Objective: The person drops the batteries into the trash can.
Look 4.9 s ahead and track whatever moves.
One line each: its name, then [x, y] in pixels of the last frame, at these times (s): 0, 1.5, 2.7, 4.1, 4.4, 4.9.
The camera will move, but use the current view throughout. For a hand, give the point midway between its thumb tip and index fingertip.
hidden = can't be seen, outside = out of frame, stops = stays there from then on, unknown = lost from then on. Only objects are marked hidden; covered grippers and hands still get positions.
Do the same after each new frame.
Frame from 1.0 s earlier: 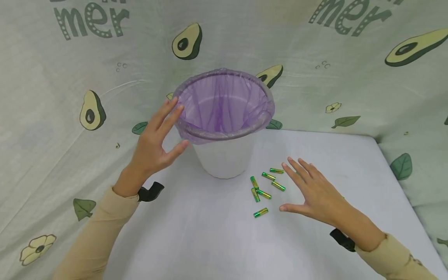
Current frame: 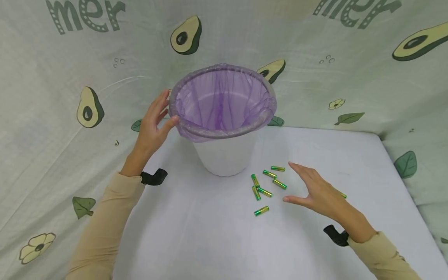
green and gold battery: [279, 184] [279, 184] [280, 184] [287, 145] [289, 131] [281, 100]
right hand: [290, 183] [289, 184] [286, 188] [297, 151] [299, 135] [292, 103]

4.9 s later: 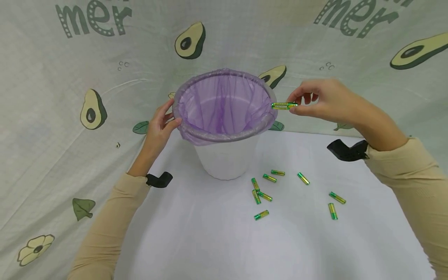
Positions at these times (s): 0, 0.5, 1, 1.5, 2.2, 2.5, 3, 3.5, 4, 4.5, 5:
green and gold battery: [284, 105] [256, 92] [235, 89] [218, 95] hidden hidden hidden hidden hidden hidden hidden
right hand: [293, 108] [263, 92] [241, 89] [224, 94] [220, 94] [220, 92] [221, 87] [250, 89] [290, 111] [304, 145] [298, 169]

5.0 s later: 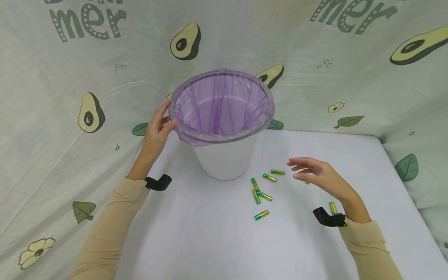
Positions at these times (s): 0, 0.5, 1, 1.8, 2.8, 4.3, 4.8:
green and gold battery: [265, 195] [265, 195] [265, 195] [265, 195] [266, 194] [283, 142] [280, 119]
right hand: [296, 169] [287, 183] [277, 191] [269, 200] [270, 199] [291, 146] [287, 123]

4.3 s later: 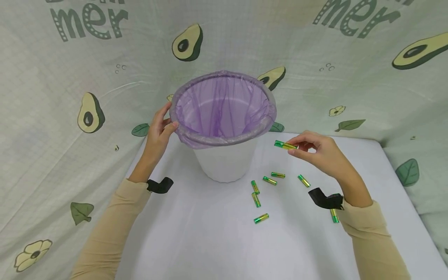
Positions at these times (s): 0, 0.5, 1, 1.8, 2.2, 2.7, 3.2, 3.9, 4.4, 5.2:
green and gold battery: [286, 145] [283, 122] [268, 103] [230, 89] [218, 91] [214, 100] hidden hidden hidden hidden
right hand: [292, 149] [289, 126] [274, 105] [236, 89] [223, 89] [215, 95] [215, 93] [236, 92] [271, 115] [281, 150]

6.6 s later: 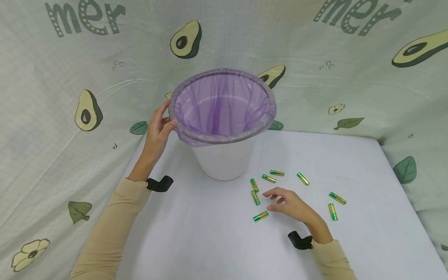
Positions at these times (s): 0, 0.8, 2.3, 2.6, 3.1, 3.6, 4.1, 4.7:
green and gold battery: [260, 215] [260, 215] [267, 206] [271, 201] [279, 186] [286, 162] [288, 134] [271, 105]
right hand: [267, 205] [265, 216] [271, 210] [273, 204] [281, 187] [290, 162] [291, 133] [273, 100]

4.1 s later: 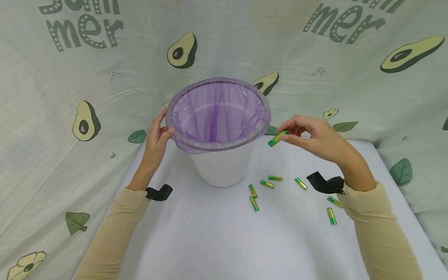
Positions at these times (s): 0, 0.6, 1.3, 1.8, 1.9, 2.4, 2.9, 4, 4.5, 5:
green and gold battery: [278, 138] [261, 112] [227, 97] hidden hidden hidden hidden hidden hidden hidden
right hand: [285, 137] [265, 106] [228, 94] [210, 94] [212, 95] [227, 95] [258, 109] [306, 161] [309, 172] [306, 179]

